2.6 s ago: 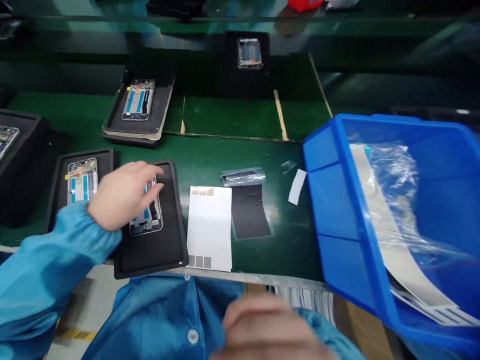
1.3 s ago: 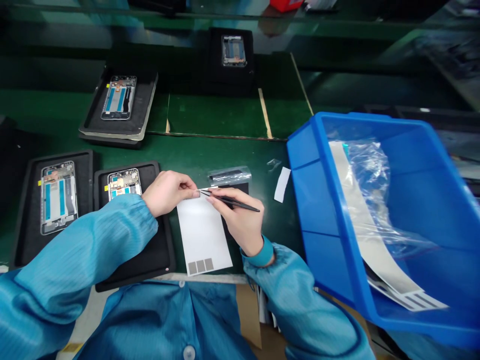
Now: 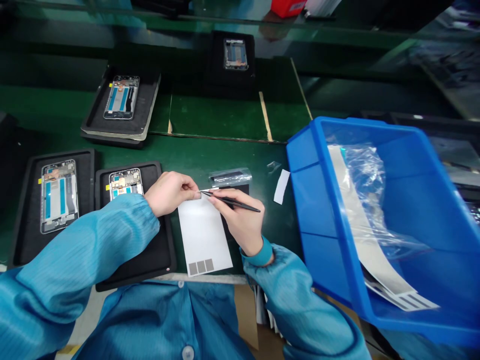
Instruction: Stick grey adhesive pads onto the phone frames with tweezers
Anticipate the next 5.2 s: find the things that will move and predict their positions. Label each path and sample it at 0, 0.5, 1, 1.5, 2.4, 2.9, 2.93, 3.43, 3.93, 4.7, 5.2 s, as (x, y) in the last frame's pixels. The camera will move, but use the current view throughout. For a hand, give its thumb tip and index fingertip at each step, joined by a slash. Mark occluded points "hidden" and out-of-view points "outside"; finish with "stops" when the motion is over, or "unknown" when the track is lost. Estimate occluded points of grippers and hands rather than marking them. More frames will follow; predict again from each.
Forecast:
black tweezers: (234, 202) (236, 202) (241, 203) (208, 210) (142, 181) (142, 181) (142, 181) (142, 181) (145, 182) (179, 206) (282, 235)
left hand: (201, 194)/(196, 196) (200, 198)/(198, 191) (199, 196)/(198, 194) (168, 202)/(166, 203) (117, 221)/(117, 205) (119, 217)/(114, 197) (119, 217)/(114, 197) (119, 217)/(114, 197) (122, 216)/(121, 194) (121, 220)/(125, 199) (116, 210)/(119, 191)
right hand: (210, 197)/(212, 193) (211, 197)/(214, 194) (213, 199)/(218, 194) (179, 208)/(184, 202) (120, 188)/(132, 187) (122, 186)/(130, 185) (122, 187)/(130, 185) (123, 187)/(130, 185) (126, 188)/(131, 186) (153, 208)/(160, 205) (246, 222)/(256, 219)

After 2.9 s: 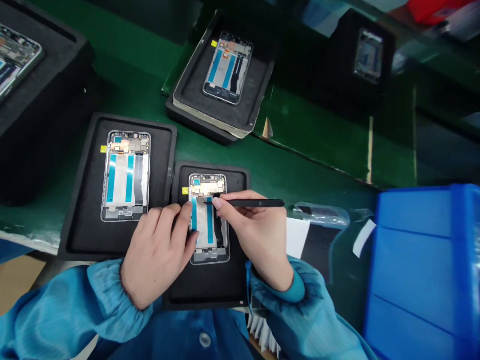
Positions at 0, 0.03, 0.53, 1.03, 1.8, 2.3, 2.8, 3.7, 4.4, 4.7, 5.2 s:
black tweezers: (249, 203) (249, 203) (248, 203) (247, 203) (315, 265) (421, 332) (442, 295) (427, 292) (452, 288) (304, 227) (244, 186)
clear film strip with black adhesive pieces: (321, 214) (321, 214) (321, 214) (321, 214) (321, 214) (321, 214) (324, 216) (339, 230) (324, 227) stops
left hand: (192, 231)/(191, 203) (192, 231)/(191, 203) (192, 231)/(191, 204) (196, 231)/(198, 200) (194, 236)/(202, 208) (215, 237)/(214, 206) (321, 229)/(331, 218) (349, 242)/(320, 232) (341, 238)/(343, 204) (202, 207)/(205, 189) (193, 208)/(198, 189)
right hand: (213, 198)/(220, 198) (213, 198)/(220, 198) (212, 198)/(220, 198) (213, 199)/(219, 198) (260, 247)/(267, 243) (363, 292)/(367, 287) (397, 269)/(406, 266) (376, 261)/(399, 262) (396, 257)/(402, 257) (272, 221)/(271, 219) (212, 187)/(217, 187)

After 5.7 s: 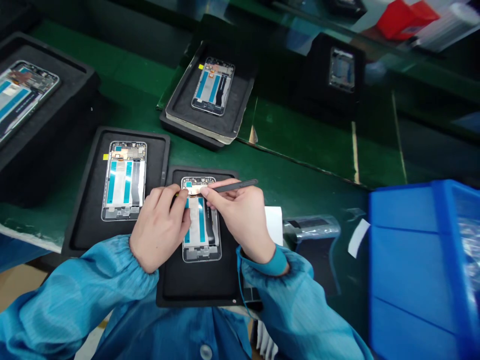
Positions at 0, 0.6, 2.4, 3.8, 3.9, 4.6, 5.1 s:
black tweezers: (229, 187) (229, 186) (378, 285) (366, 264) (357, 266) (351, 290) (362, 284)
black tray with phone frame: (200, 234) (200, 234) (202, 250) (113, 185) stops
pale-edged black tray with phone frame: (212, 91) (212, 91) (212, 91) (219, 83) (231, 83) (219, 223) (219, 218)
left hand: (186, 208)/(189, 190) (186, 208)/(188, 189) (197, 313)/(196, 316) (225, 128)/(232, 115) (235, 137)/(245, 121) (238, 293)/(247, 281) (272, 235)/(270, 226)
right hand: (200, 187)/(206, 188) (202, 188)/(206, 188) (335, 263)/(332, 251) (347, 259)/(324, 244) (338, 269)/(316, 250) (331, 289)/(311, 267) (319, 272)/(319, 263)

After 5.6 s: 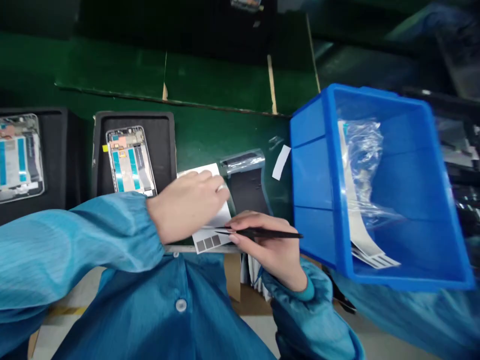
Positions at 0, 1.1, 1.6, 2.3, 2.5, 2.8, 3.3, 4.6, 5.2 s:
black tweezers: (261, 233) (254, 249) (260, 253) (180, 205) (152, 151) (148, 135) (145, 136) (161, 139) (243, 192)
small grey adhesive pad: (216, 240) (216, 240) (203, 249) (147, 211) (129, 165) (128, 154) (128, 153) hidden hidden
left hand: (214, 199)/(212, 200) (213, 220)/(218, 218) (200, 244)/(201, 242) (117, 203)/(124, 193) (125, 203)/(126, 188) (127, 201)/(128, 191) (126, 200)/(129, 189) (119, 171)/(127, 151) (124, 181)/(125, 158)
right hand: (227, 232)/(231, 228) (229, 247)/(230, 243) (221, 249)/(228, 245) (149, 204)/(155, 200) (125, 156)/(135, 156) (123, 143)/(132, 145) (122, 143)/(131, 144) (133, 143)/(141, 141) (212, 190)/(220, 183)

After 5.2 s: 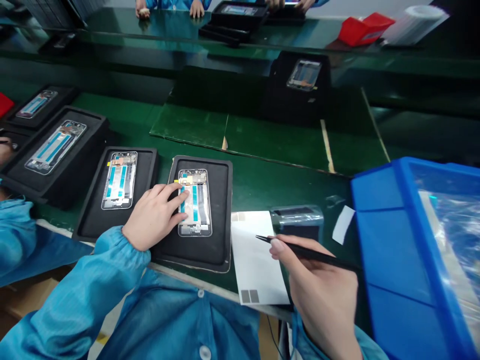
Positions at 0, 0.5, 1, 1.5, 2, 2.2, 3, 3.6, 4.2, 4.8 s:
black tweezers: (307, 253) (401, 301) (394, 276) (383, 273) (378, 271) (382, 272) (217, 171) (215, 172) (216, 172) (240, 180)
clear film strip with black adhesive pieces: (297, 216) (297, 216) (307, 219) (316, 233) (313, 232) (312, 231) (294, 222) stops
left hand: (185, 211)/(189, 192) (209, 210)/(208, 196) (292, 225)/(295, 221) (300, 230)/(300, 231) (297, 231)/(299, 232) (296, 230)/(296, 229) (179, 190)/(185, 180) (180, 191)/(188, 180) (180, 192)/(188, 181) (178, 197)/(191, 185)
right hand: (271, 242)/(279, 236) (349, 270)/(351, 266) (353, 254)/(354, 249) (339, 251)/(344, 245) (335, 249)/(342, 244) (339, 248)/(345, 245) (196, 174)/(198, 175) (194, 174)/(197, 175) (195, 175)/(197, 176) (213, 177)/(220, 178)

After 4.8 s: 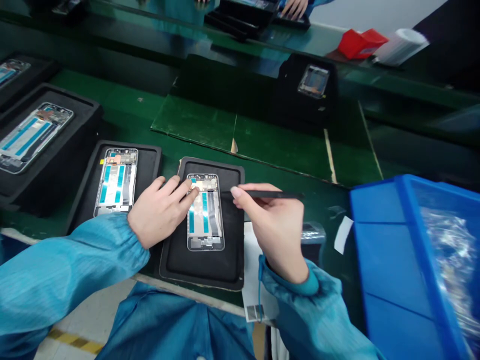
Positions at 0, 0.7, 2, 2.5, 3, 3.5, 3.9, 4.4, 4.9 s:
black tweezers: (264, 194) (332, 281) (366, 294) (385, 280) (388, 289) (384, 288) (385, 287) (340, 251) (236, 197)
clear film strip with black adhesive pieces: (309, 233) (309, 233) (309, 233) (311, 239) (325, 249) (331, 252) (329, 251) (326, 248) (323, 245)
pale-edged black tray with phone frame: (205, 222) (201, 223) hidden (108, 196) stops
black tray with phone frame: hidden hidden (195, 215) (195, 215) (195, 215) (195, 215) (195, 215) (194, 223) (213, 243)
left hand: (186, 207)/(200, 193) (193, 284)/(190, 281) unknown
right hand: (232, 189)/(236, 189) (294, 263)/(296, 257) (325, 273)/(323, 266) (344, 263)/(347, 258) (343, 268)/(355, 264) (342, 266)/(348, 263) (343, 263)/(348, 260) (300, 239)/(303, 239) (209, 201)/(213, 201)

